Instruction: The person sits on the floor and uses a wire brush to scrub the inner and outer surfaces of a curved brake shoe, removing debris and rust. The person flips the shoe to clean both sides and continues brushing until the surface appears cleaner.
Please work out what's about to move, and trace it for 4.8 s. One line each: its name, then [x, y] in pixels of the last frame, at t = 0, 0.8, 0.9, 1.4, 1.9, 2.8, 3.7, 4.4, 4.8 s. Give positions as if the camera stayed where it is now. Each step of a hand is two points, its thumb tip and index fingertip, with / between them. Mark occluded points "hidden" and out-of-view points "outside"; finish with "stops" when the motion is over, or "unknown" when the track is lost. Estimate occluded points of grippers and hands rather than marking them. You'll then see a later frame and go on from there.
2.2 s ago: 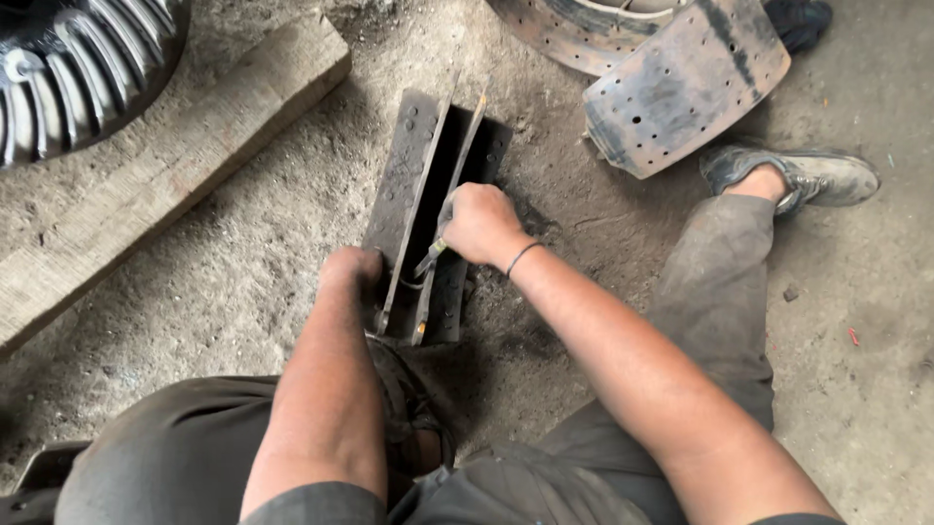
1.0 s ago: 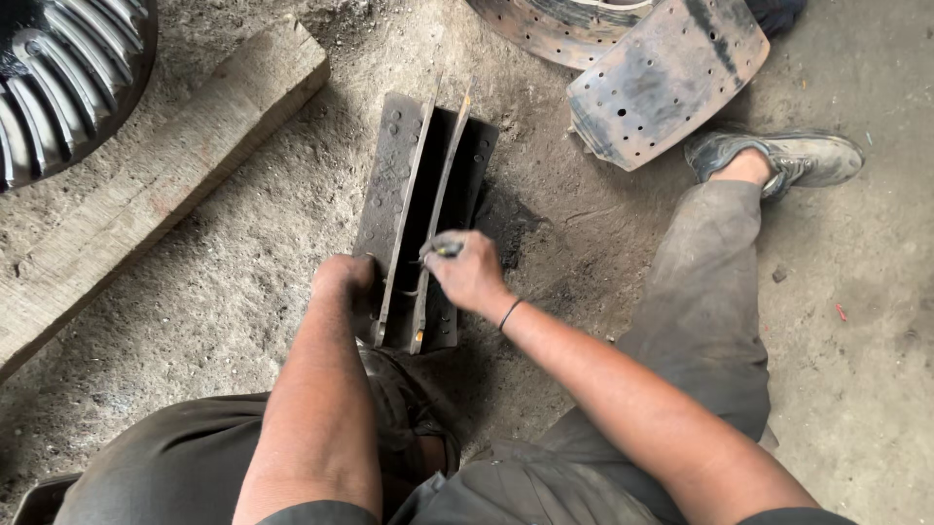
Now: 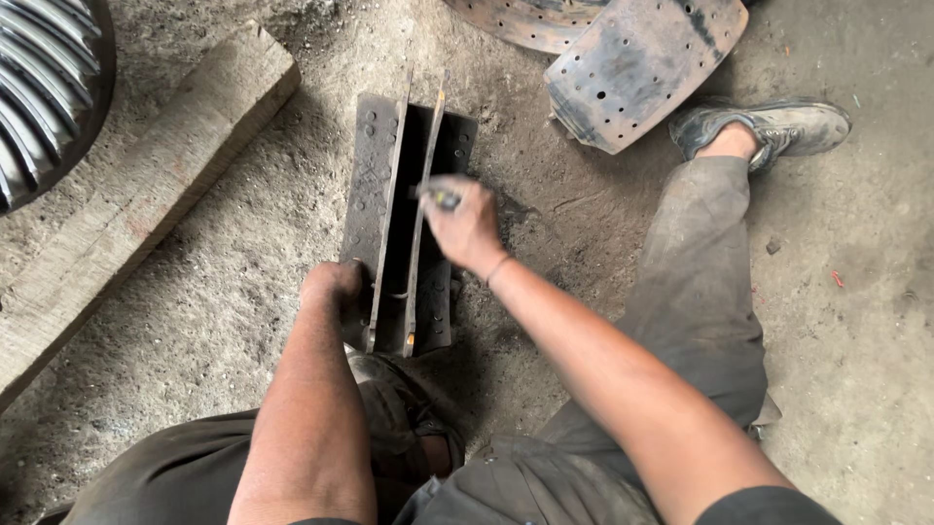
knife with yellow-green handle: [436, 197] [416, 291] [404, 321] [408, 291] [409, 272] [396, 264] [399, 254] [399, 304] [504, 287]
left hand: [362, 263]/[346, 282] [359, 263]/[344, 281] [360, 265]/[344, 282] [364, 273]/[347, 292] [363, 272]/[344, 291] [359, 265]/[343, 282] [355, 262]/[342, 280] [352, 276]/[340, 289] [408, 301]/[395, 323]
right hand: [429, 199]/[425, 199] [404, 289]/[406, 292] [400, 306]/[401, 298] [400, 324]/[402, 309] [403, 324]/[403, 303] [387, 306]/[393, 265] [391, 316]/[390, 271] [386, 327]/[388, 289] [496, 284]/[487, 282]

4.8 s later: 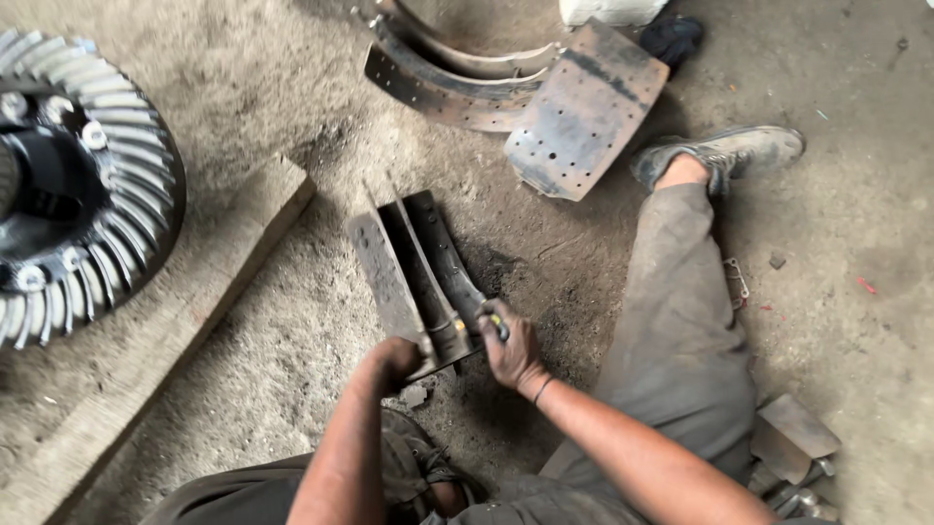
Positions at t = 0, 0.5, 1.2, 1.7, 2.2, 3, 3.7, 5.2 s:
dirty curved metal brake shoe: [416, 284] [457, 351] [424, 305] [355, 336] [370, 328] [435, 338] [471, 345] [476, 343]
knife with yellow-green handle: [490, 316] [520, 322] [475, 235] [443, 326] [415, 339] [463, 322] [463, 319] [478, 315]
left hand: [420, 345]/[414, 367] [449, 400]/[441, 443] [381, 217]/[354, 233] [215, 286]/[224, 315] [300, 268]/[295, 293] [411, 311]/[399, 321] [460, 327]/[443, 340] [463, 323]/[447, 338]
right hand: [480, 315]/[477, 314] [513, 313]/[512, 334] [465, 218]/[461, 237] [445, 314]/[430, 327] [423, 351]/[398, 341] [466, 327]/[445, 327] [472, 326]/[453, 320] [477, 322]/[456, 321]

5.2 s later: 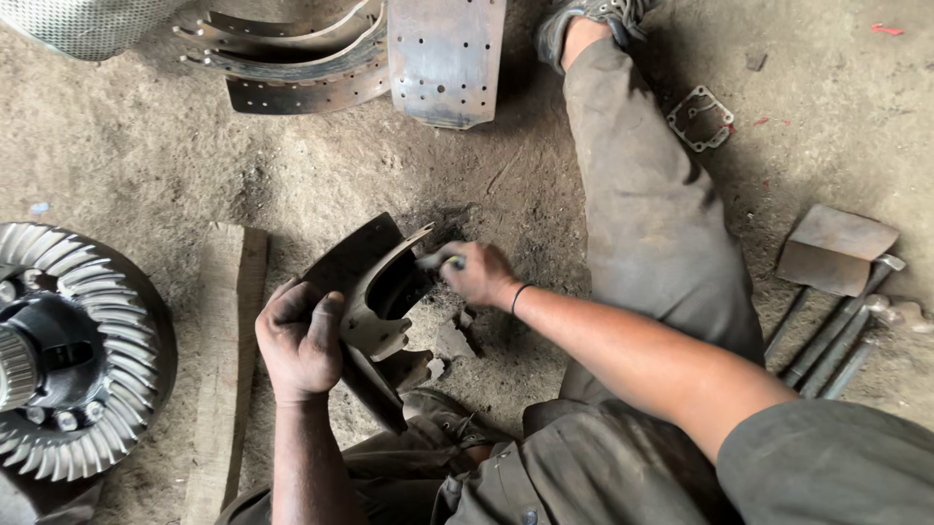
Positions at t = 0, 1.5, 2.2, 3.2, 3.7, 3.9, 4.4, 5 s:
dirty curved metal brake shoe: [365, 309] [376, 310] [380, 312] [378, 319] [410, 337] [414, 352] [405, 289] [380, 230]
knife with yellow-green handle: [442, 261] [451, 265] [454, 270] [452, 238] [444, 322] [445, 357] [458, 299] [453, 221]
left hand: [335, 298]/[328, 318] [332, 301]/[336, 312] [335, 302]/[336, 320] [355, 295]/[352, 325] [360, 307]/[353, 301] [380, 328]/[382, 335] [372, 278]/[359, 270] [401, 292]/[374, 299]
right hand: [441, 269]/[424, 276] [458, 277]/[446, 274] [459, 281]/[449, 259] [450, 245]/[455, 250] [440, 325]/[442, 320] [440, 366]/[483, 373] [472, 322]/[470, 304] [471, 237]/[471, 222]

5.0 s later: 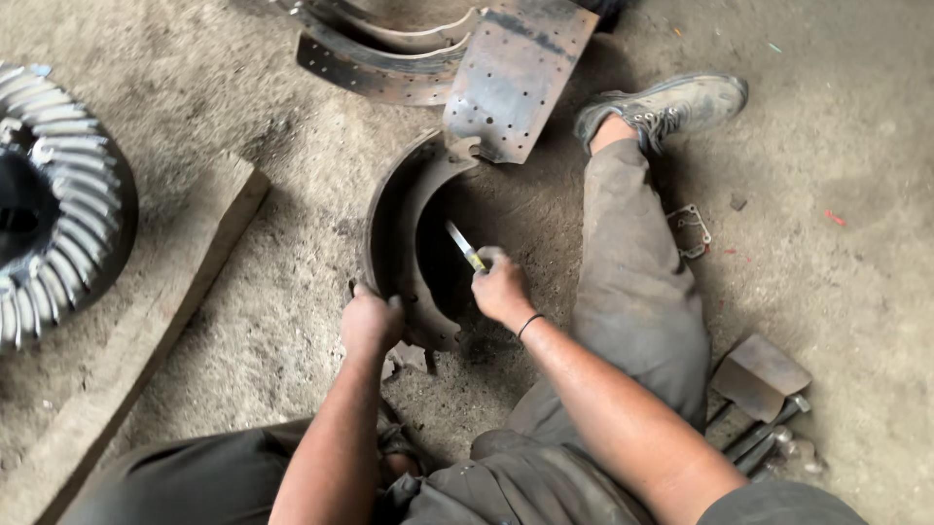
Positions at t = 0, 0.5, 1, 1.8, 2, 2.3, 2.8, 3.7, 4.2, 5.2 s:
dirty curved metal brake shoe: [397, 233] [385, 226] [380, 246] [401, 252] [401, 257] [403, 255] [394, 267] [411, 238] [460, 223] [409, 233]
knife with yellow-green handle: [468, 251] [464, 256] [487, 237] [435, 287] [481, 241] [435, 304] [423, 223] [465, 170] [537, 239] [437, 190]
left hand: [394, 299]/[363, 296] [386, 312]/[375, 312] [352, 310]/[341, 300] [387, 344]/[384, 344] [386, 325]/[381, 323] [381, 326]/[379, 323] [385, 328]/[378, 319] [382, 316]/[377, 315] [393, 193]/[380, 181] [224, 297]/[220, 290]
right hand: [481, 270]/[483, 258] [477, 270]/[482, 265] [496, 254]/[500, 250] [446, 304]/[451, 304] [480, 263]/[485, 269] [441, 321]/[451, 322] [449, 210]/[452, 211] [477, 188]/[490, 179] [530, 265]/[551, 260] [457, 194]/[463, 190]

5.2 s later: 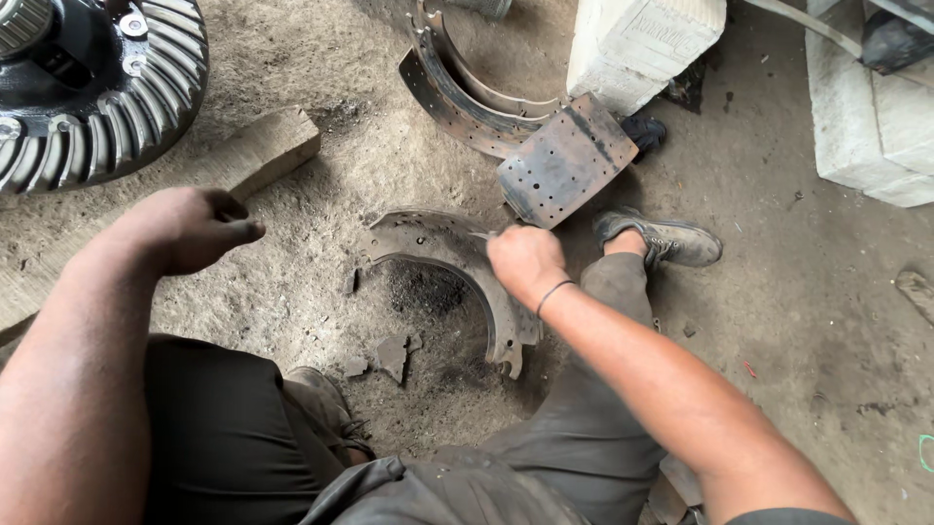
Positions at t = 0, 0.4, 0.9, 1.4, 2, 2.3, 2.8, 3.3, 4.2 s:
knife with yellow-green handle: [487, 236] [480, 228] [499, 245] [497, 243] [544, 281] [534, 282] [542, 319] [540, 301] [532, 299]
left hand: [263, 235]/[246, 228] [274, 247]/[257, 234] stops
right hand: [505, 247]/[507, 246] [500, 246]/[502, 247] [517, 253]/[512, 245] [521, 263]/[514, 251] [549, 292]/[553, 299] [547, 302]/[533, 279] [552, 330]/[554, 333] [545, 322]/[551, 330] [547, 323]/[536, 300]

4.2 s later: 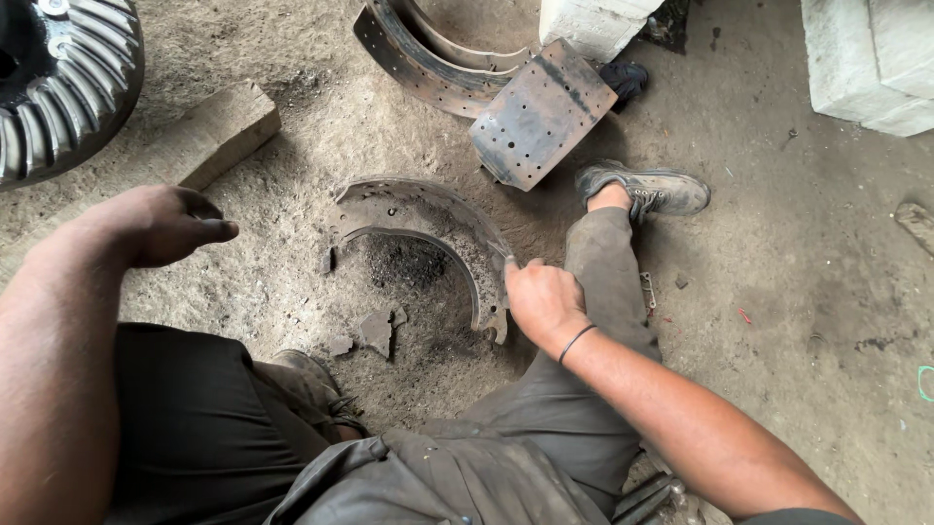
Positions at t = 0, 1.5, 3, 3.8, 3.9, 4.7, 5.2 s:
knife with yellow-green handle: [509, 261] hidden [490, 255] [497, 211] [486, 213] [476, 212] [470, 208]
right hand: [526, 283]/[514, 262] [508, 243]/[508, 242] [483, 257]/[480, 256] [483, 221]/[475, 213] [480, 225]/[474, 222] [470, 225]/[462, 223] [471, 223]/[459, 225]

